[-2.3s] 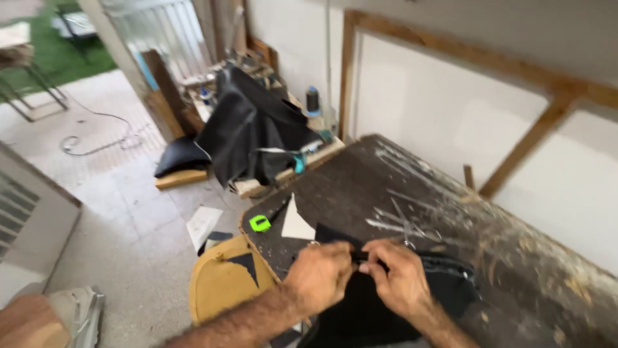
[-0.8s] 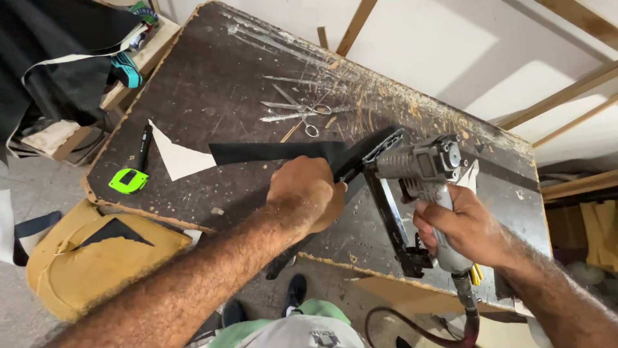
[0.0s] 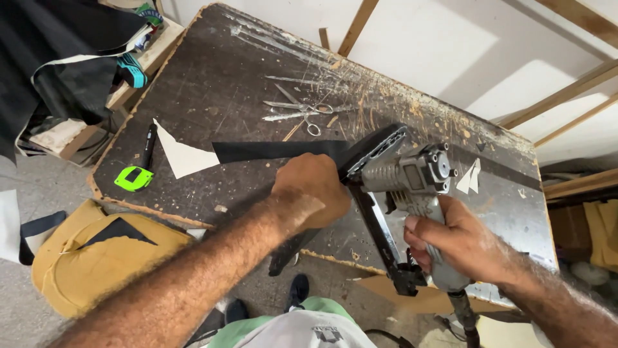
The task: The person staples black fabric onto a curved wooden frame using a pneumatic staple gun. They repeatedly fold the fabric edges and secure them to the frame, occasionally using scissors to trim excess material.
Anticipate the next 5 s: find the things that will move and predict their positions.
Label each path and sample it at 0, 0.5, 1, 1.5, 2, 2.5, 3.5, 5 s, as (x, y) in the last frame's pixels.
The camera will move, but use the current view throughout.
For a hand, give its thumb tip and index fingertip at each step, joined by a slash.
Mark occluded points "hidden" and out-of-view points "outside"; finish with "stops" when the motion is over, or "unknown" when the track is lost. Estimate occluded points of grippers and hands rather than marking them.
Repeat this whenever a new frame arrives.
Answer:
black fabric-covered curved panel: (350, 174) (338, 196) (333, 194) (330, 192) (333, 170) (331, 184) (369, 174) (378, 130)
pneumatic staple gun: (413, 201) (402, 209) (396, 200) (400, 195) (386, 206) (396, 209) (448, 197) hidden
left hand: (337, 191)/(325, 193) (319, 227)/(301, 217) (323, 227)/(290, 212) (301, 216)/(283, 233) (288, 201)/(280, 218) (285, 202)/(276, 220) (342, 199)/(323, 207) (329, 183)/(320, 178)
right hand: (406, 225)/(420, 236) (391, 232)/(408, 267) (378, 226)/(397, 256) (377, 220)/(406, 250) (369, 234)/(390, 263) (386, 233)/(392, 259) (351, 183)/(342, 173) (324, 175)/(321, 167)

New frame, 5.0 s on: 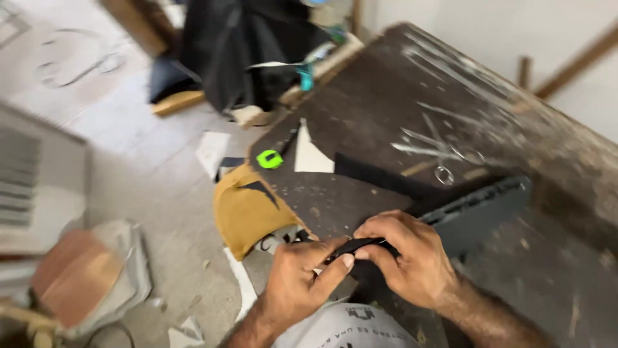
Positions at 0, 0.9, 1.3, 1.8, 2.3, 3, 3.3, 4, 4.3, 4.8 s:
black fabric-covered curved panel: (449, 227) (413, 249) (409, 247) (409, 248) (412, 253) (422, 263) (435, 257) (374, 233) (406, 237) (408, 231)
pneumatic staple gun: hidden outside outside outside outside (504, 341) outside stops
left hand: (349, 256)/(353, 244) (358, 287)/(355, 258) (359, 290)/(359, 259) (360, 291)/(359, 258) (352, 295)/(356, 264) (360, 280)/(364, 251) (394, 316)/(382, 247) (485, 268)/(501, 235) (528, 281)/(554, 248) (541, 274)/(568, 268)
right hand: (363, 243)/(362, 233) outside outside outside outside outside/(517, 334) (469, 294)/(492, 266) (535, 286)/(546, 282) (582, 290)/(605, 287) (577, 284)/(574, 281)

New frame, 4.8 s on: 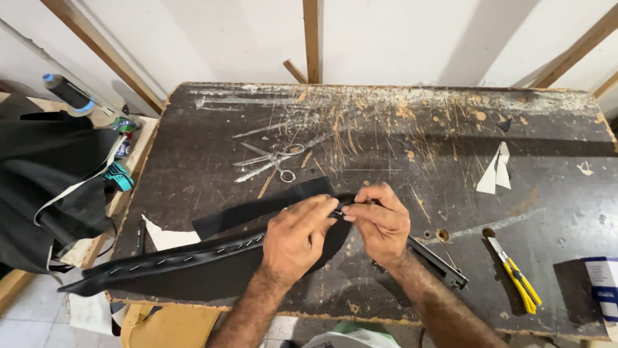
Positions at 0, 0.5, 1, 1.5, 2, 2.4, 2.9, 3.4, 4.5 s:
black fabric-covered curved panel: (222, 266) (216, 270) (219, 284) (326, 236) (319, 250) (327, 237) (317, 233) (316, 235) (313, 240)
pneumatic staple gun: (430, 263) (430, 263) (430, 263) (430, 263) (430, 263) (415, 264) (435, 282) (446, 280) (435, 267)
left hand: (333, 217)/(337, 204) (332, 219)/(331, 216) (321, 224)/(327, 215) (331, 222)/(323, 213) (362, 210)/(368, 176) (374, 203)/(385, 193) (374, 198)/(389, 190) (373, 199)/(390, 192) (371, 178)/(373, 194)
right hand: (345, 210)/(344, 210) (339, 216)/(340, 217) (339, 219)/(335, 218) (340, 222)/(351, 204) (381, 204)/(376, 192) (377, 273)/(405, 244) (429, 311)/(430, 308) (438, 306)/(447, 300) (437, 300)/(445, 295)

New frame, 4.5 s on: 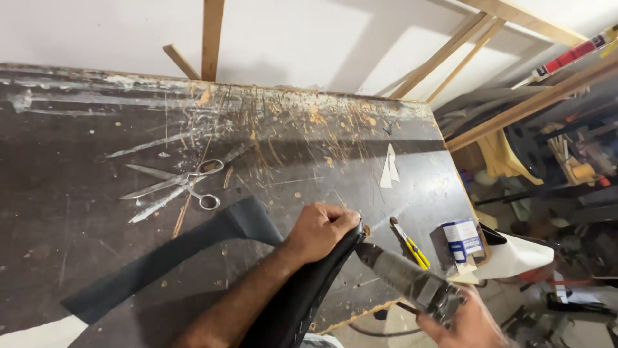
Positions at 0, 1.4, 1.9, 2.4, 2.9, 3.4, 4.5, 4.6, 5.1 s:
black fabric-covered curved panel: (304, 295) (282, 301) (249, 243) (277, 280) (285, 293) (297, 299) (280, 315) (257, 310) (249, 277)
pneumatic staple gun: (413, 285) (356, 261) stops
left hand: (355, 216)/(355, 230) (290, 250)/(290, 256) (182, 287)/(147, 275) (267, 269)/(228, 233) (248, 318)/(189, 299) (314, 285)/(293, 243) (346, 333)/(301, 294) (297, 309)/(291, 285) (271, 264)/(236, 250)
right hand: (420, 314)/(422, 306) outside/(270, 306) (289, 222)/(303, 194) (295, 242)/(289, 202) (315, 299)/(304, 250) (343, 268)/(342, 253) (389, 309)/(368, 319) (377, 286)/(357, 303) (203, 194)/(202, 172)

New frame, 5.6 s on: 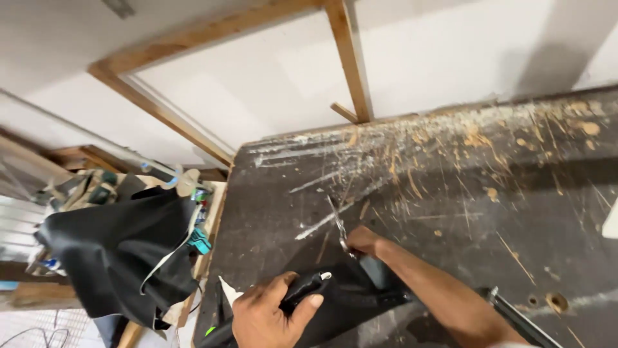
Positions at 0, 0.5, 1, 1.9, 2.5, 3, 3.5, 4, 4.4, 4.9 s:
black fabric-covered curved panel: (323, 309) (330, 328) (333, 330) (340, 338) (294, 345) (292, 346) outside (389, 342) stops
pneumatic staple gun: (517, 321) (517, 321) (517, 321) (517, 321) (517, 321) (517, 321) (531, 338) outside outside outside
metal scissors: (340, 227) (389, 270) (390, 282) (466, 223) stops
left hand: (317, 296)/(293, 274) (329, 306)/(311, 284) (345, 312)/(325, 286) (364, 342)/(332, 299) (377, 335)/(375, 327) (368, 326)/(365, 318) (404, 336)/(419, 301) (443, 284)/(431, 311) (433, 279)/(432, 313) (430, 269)/(440, 307)
right hand: (348, 249)/(351, 247) (414, 332)/(415, 283) (417, 345)/(401, 264) (426, 268)/(422, 259) (390, 324)/(383, 328) (380, 324)/(378, 311) (446, 328)/(455, 293) outside outside outside/(474, 347)

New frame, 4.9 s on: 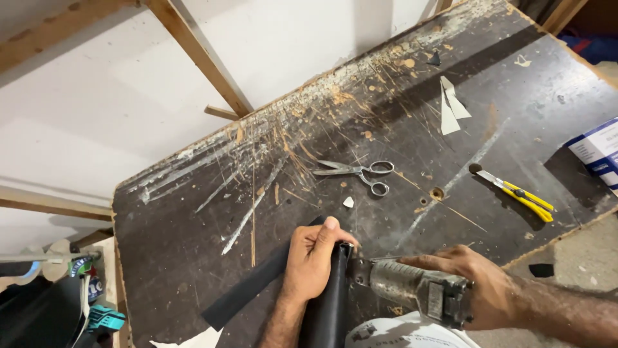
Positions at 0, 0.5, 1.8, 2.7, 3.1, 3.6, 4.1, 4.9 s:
black fabric-covered curved panel: (326, 304) (328, 297) (283, 335) (329, 303) (296, 307) (271, 278) (309, 278) (337, 299)
pneumatic staple gun: (415, 288) (415, 281) (418, 232) (418, 232) (418, 232) (422, 232) (432, 229) (593, 341)
left hand: (335, 219)/(358, 248) (308, 219)/(315, 192) (342, 326)/(318, 281) (342, 249)/(354, 249) (334, 262)/(342, 259) (286, 241)/(304, 234) (345, 246)/(344, 248) (394, 245)/(386, 260)
right hand: (419, 305)/(392, 265) (406, 305)/(382, 262) (361, 304)/(353, 275) (364, 260)/(364, 246) (337, 275)/(336, 265) (412, 257)/(404, 244) (414, 241)/(412, 242) outside

